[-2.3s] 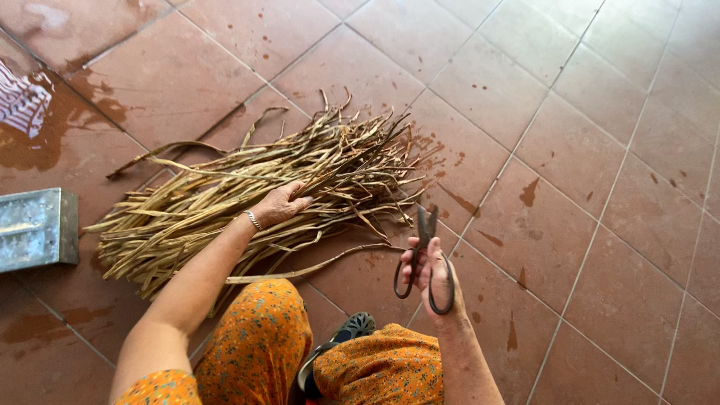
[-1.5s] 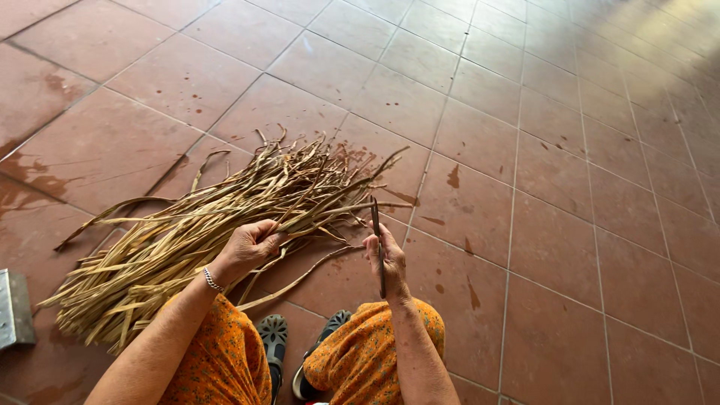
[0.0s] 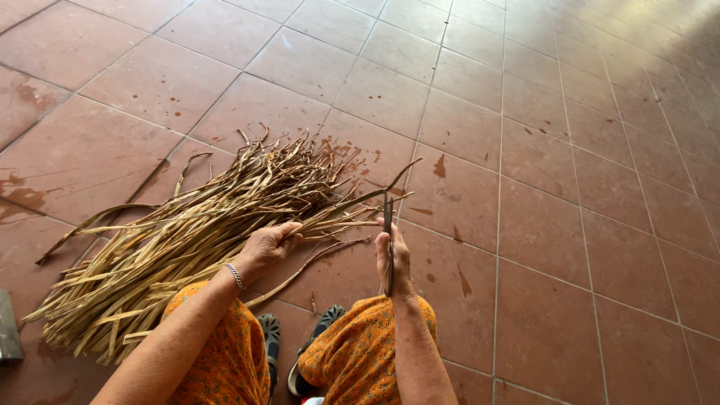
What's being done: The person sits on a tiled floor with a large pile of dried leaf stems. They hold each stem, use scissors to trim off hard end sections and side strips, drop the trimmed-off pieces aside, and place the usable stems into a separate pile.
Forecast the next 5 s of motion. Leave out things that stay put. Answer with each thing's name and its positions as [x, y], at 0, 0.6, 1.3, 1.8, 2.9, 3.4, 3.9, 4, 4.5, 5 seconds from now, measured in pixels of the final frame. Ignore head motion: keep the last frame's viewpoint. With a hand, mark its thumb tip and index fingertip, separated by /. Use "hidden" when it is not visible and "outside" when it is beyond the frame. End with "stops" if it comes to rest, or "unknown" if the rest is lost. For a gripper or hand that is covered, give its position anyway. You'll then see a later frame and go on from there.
large metal scissors: [388, 239] [408, 243] [364, 247] [373, 251] [361, 252] [340, 256] [358, 249] [365, 248] [331, 245] [396, 187]
small bunch of dried stems: [290, 233] [291, 234] [276, 232] [281, 240] [255, 236] [249, 238] [245, 237] [247, 235] [292, 241] [314, 218]
left hand: [299, 238]/[303, 228] [299, 239]/[302, 230] [290, 234]/[296, 222] [295, 243]/[299, 233] [272, 238]/[274, 240] [266, 241]/[273, 238] [260, 237]/[265, 237] [265, 237]/[271, 237] [297, 249]/[293, 201] [288, 242]/[270, 197]
right hand: [384, 235]/[380, 220] [414, 237]/[392, 231] [365, 244]/[350, 236] [372, 238]/[359, 239] [372, 239]/[346, 245] [349, 236]/[322, 251] [367, 236]/[342, 245] [373, 235]/[349, 242] [306, 232]/[309, 237] [379, 169]/[370, 175]

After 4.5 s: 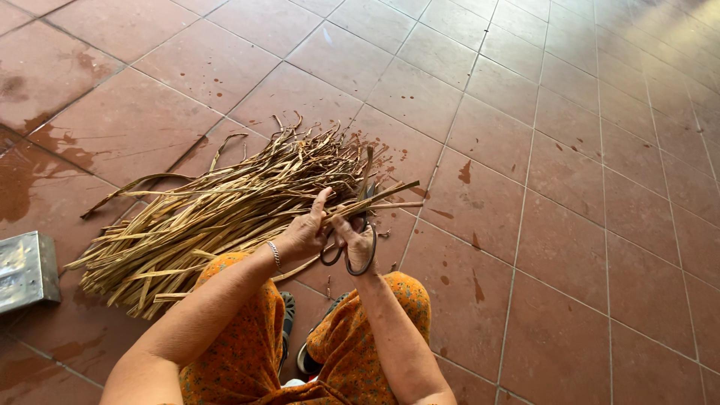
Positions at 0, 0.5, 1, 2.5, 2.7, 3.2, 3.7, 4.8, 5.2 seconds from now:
large metal scissors: [358, 231] [431, 179] [376, 262] [403, 253] [402, 254] [404, 259] [407, 256] [402, 261] [430, 254]
small bunch of dried stems: [321, 223] [347, 201] [332, 241] [335, 250] [335, 250] [337, 251] [327, 258] stops
left hand: [323, 231]/[325, 185] [318, 223]/[307, 177] [320, 186]/[340, 203] [361, 233]/[361, 234] [362, 235]/[360, 235] [363, 234]/[364, 237] [366, 247]/[360, 257] [366, 257]/[360, 266] [367, 253]/[364, 260]
right hand: [336, 216]/[338, 221] [417, 160]/[407, 166] [356, 263]/[350, 269] [395, 250]/[396, 229] [393, 252]/[398, 233] [401, 250]/[396, 239] [396, 253]/[400, 232] [399, 257]/[397, 238] [436, 245]/[415, 242]

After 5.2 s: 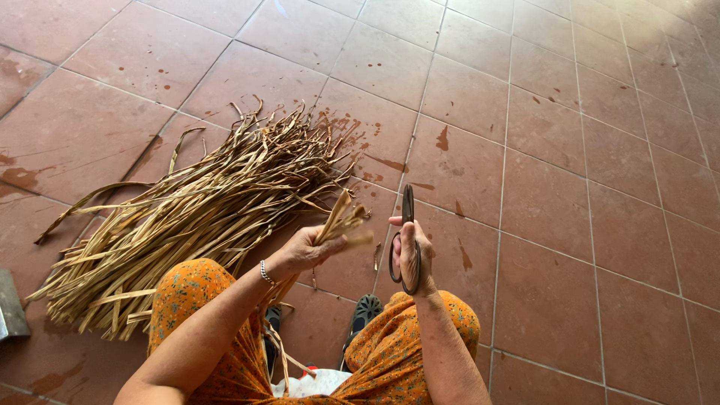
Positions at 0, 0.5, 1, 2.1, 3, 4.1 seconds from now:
large metal scissors: [406, 236] [382, 242] [560, 168] [431, 307] [350, 232] [351, 225]
small bunch of dried stems: [302, 259] [333, 254] [487, 140] [446, 248] [442, 238] [442, 238]
left hand: [342, 243]/[341, 250] [350, 252]/[367, 213] [327, 225]/[325, 185] [256, 189]/[255, 170] [189, 232]/[164, 206] [177, 253]/[176, 251]
right hand: [410, 227]/[391, 225] [363, 233]/[363, 239] [534, 157]/[535, 153] [413, 298]/[421, 288] [339, 240]/[346, 221] [338, 233]/[348, 217]

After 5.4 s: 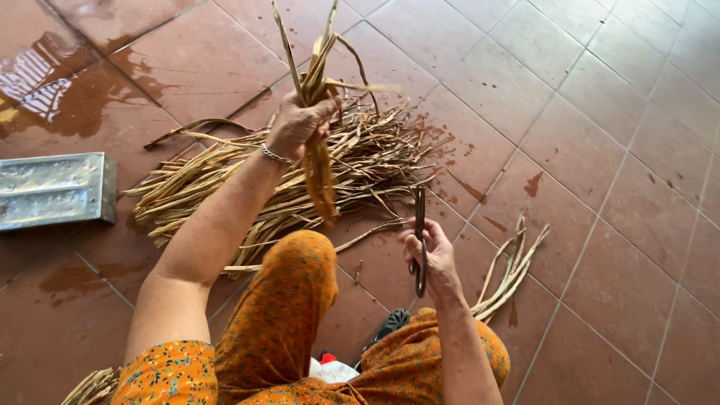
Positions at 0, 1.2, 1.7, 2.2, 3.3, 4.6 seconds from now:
large metal scissors: [420, 239] [399, 269] [385, 281] [419, 259] [496, 263] [506, 272]
small bunch of dried stems: [313, 118] [385, 191] [385, 176] [406, 168] [414, 199] [405, 217]
left hand: [337, 97]/[338, 96] [399, 148]/[404, 148] [397, 139]/[404, 148] [409, 172]/[409, 179] [413, 215]/[417, 213] [407, 232]/[411, 234]
right hand: [411, 238]/[412, 223] [375, 272]/[389, 261] [361, 283]/[372, 273] [410, 245]/[412, 236] [499, 247]/[489, 242] [511, 253]/[498, 245]

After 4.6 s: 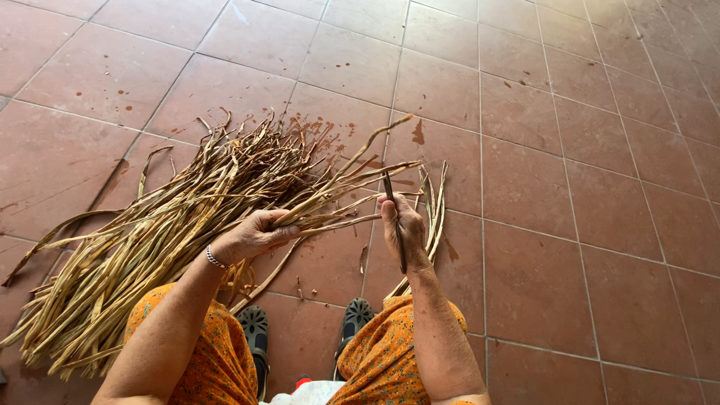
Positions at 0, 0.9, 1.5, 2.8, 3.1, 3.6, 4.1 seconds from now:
large metal scissors: [395, 219] [395, 217] [386, 222] [404, 219] [397, 219] [406, 217] [378, 232]
right hand: [386, 202]/[381, 200] [398, 208]/[379, 211] [388, 209]/[374, 217] [419, 195]/[391, 212] [397, 203]/[380, 209] [408, 202]/[391, 211] [378, 216]/[363, 236]

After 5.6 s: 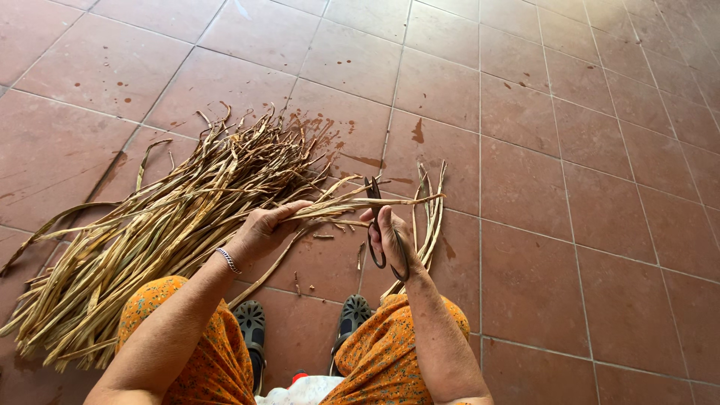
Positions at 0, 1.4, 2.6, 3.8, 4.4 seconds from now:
large metal scissors: [380, 223] [411, 217] [369, 223] [344, 233] [362, 221]
small bunch of dried stems: [283, 218] [273, 209] [211, 201] [272, 201] [273, 201]
left hand: [301, 225]/[309, 200] [290, 212]/[300, 201] [215, 194]/[237, 194] [285, 207]/[290, 204] [294, 212]/[290, 178]
right hand: [387, 207]/[363, 220] [421, 201]/[396, 214] [386, 198]/[353, 210] [333, 218]/[330, 219] [345, 216]/[344, 217]

